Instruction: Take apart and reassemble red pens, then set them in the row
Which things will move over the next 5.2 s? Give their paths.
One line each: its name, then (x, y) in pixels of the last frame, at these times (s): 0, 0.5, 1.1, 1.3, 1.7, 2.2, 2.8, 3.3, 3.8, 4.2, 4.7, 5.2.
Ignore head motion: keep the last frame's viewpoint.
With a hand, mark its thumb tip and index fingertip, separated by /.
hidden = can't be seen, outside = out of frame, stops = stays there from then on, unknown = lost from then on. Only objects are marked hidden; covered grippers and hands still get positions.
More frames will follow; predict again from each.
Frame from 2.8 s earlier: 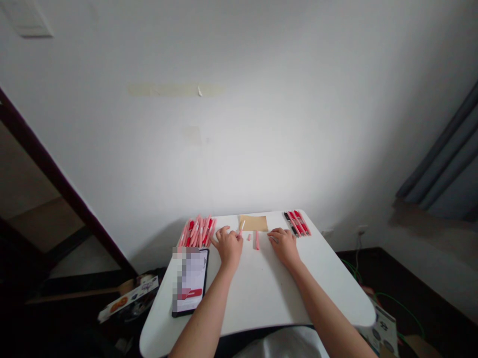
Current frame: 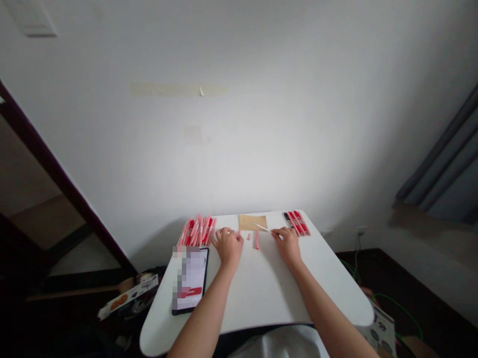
left hand: (237, 236)/(237, 239) (237, 237)/(237, 236) (246, 237)/(245, 230) (246, 237)/(247, 231) (247, 237)/(248, 235) (241, 237)/(242, 238) (241, 239)/(242, 239) (241, 239)/(242, 239) (240, 238)/(241, 239) (240, 238)/(241, 239) (244, 237)/(242, 235) (250, 239)/(250, 235)

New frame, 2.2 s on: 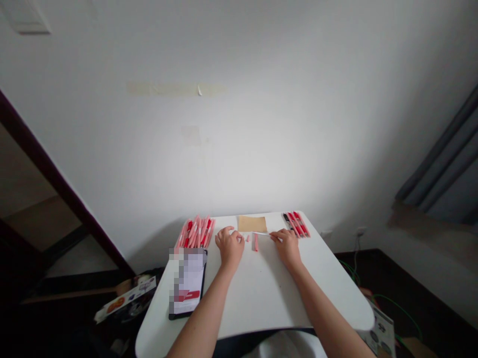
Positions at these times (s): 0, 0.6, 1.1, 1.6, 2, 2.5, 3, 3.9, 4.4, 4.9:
white ink refill: (261, 234) (261, 233) (261, 233) (262, 233) (262, 234) (259, 234) (258, 236) (253, 228) (246, 230) (246, 233)
pink pen barrel: (239, 237) (241, 238) (240, 239) (240, 238) (239, 239) (241, 235) (246, 236) (245, 236) (244, 240) (246, 243)

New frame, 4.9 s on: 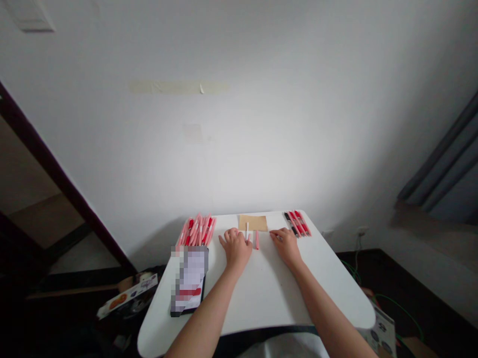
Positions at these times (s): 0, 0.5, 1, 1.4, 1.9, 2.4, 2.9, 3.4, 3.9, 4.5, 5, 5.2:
pink pen barrel: (247, 242) (246, 241) (239, 238) (238, 239) (238, 239) (238, 239) (238, 239) (238, 239) (238, 239) (238, 239) hidden hidden
left hand: (247, 240)/(245, 240) (247, 239)/(244, 240) (236, 233)/(233, 225) (232, 233)/(232, 227) (232, 235)/(234, 230) (232, 234)/(234, 231) (232, 234)/(234, 230) (233, 235)/(234, 230) (233, 234)/(234, 230) (232, 235)/(234, 230) (239, 234)/(241, 229) (247, 237)/(247, 234)
right hand: (273, 234)/(270, 233) (273, 234)/(270, 233) (274, 236)/(270, 233) (274, 237)/(270, 234) (274, 237)/(270, 234) (272, 236)/(269, 233) (257, 238)/(255, 233) (255, 239)/(254, 233) (255, 235)/(255, 230) (269, 237)/(268, 233) stops

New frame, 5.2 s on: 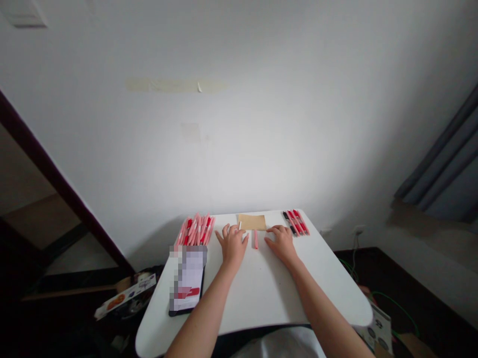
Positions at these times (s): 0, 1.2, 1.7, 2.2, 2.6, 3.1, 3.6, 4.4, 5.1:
small pink pen tip: (246, 236) (250, 232) (254, 232) (256, 233) (257, 233) (257, 233) (257, 233) (256, 233) (245, 230)
left hand: (246, 236)/(246, 233) (250, 235)/(250, 235) (254, 238)/(255, 236) (254, 239)/(256, 237) (256, 239)/(257, 236) (256, 238)/(257, 237) (255, 238)/(255, 235) (256, 238)/(257, 234) (244, 232)/(245, 230)
right hand: (268, 237)/(267, 231) (268, 233)/(264, 233) (266, 234)/(263, 233) (263, 237)/(259, 236) (263, 236)/(260, 237) (263, 235)/(262, 235) (262, 235)/(261, 237) (263, 235)/(262, 240) (263, 239)/(255, 235)

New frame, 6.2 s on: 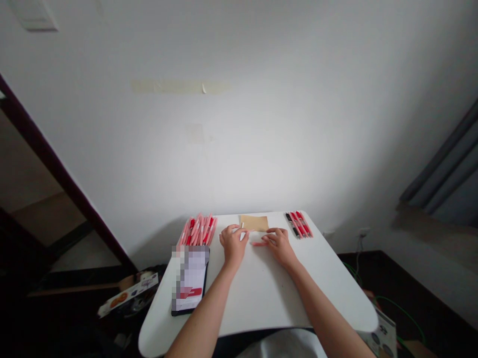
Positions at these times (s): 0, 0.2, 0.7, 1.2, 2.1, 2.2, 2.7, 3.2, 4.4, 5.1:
translucent pink pen cap: (259, 244) (259, 244) (263, 234) (264, 233) (260, 236) (260, 236) (267, 232) (269, 230) (264, 240) (276, 231)
right hand: (265, 239)/(262, 240) (265, 241)/(262, 242) (270, 233)/(267, 234) (270, 232)/(267, 233) (266, 236)/(264, 236) (265, 237)/(263, 236) (269, 233)/(265, 232) (270, 232)/(268, 229) (268, 239)/(264, 237) (276, 230)/(275, 229)

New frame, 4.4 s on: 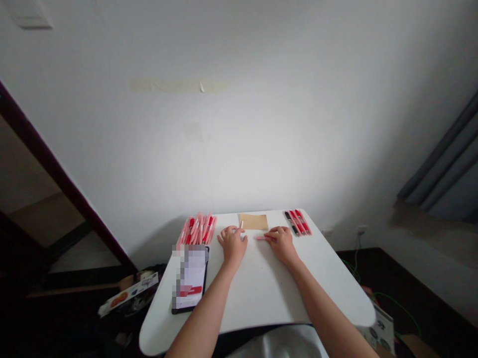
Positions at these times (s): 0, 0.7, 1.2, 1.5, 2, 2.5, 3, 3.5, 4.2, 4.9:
translucent pink pen cap: (263, 239) (275, 229) (274, 227) (273, 227) (272, 228) (267, 231) (265, 236) stops
right hand: (267, 238)/(264, 235) (275, 228)/(274, 227) (275, 229)/(273, 229) (275, 228)/(275, 224) (273, 229)/(273, 226) (269, 232)/(266, 229) (272, 235)/(263, 233) stops

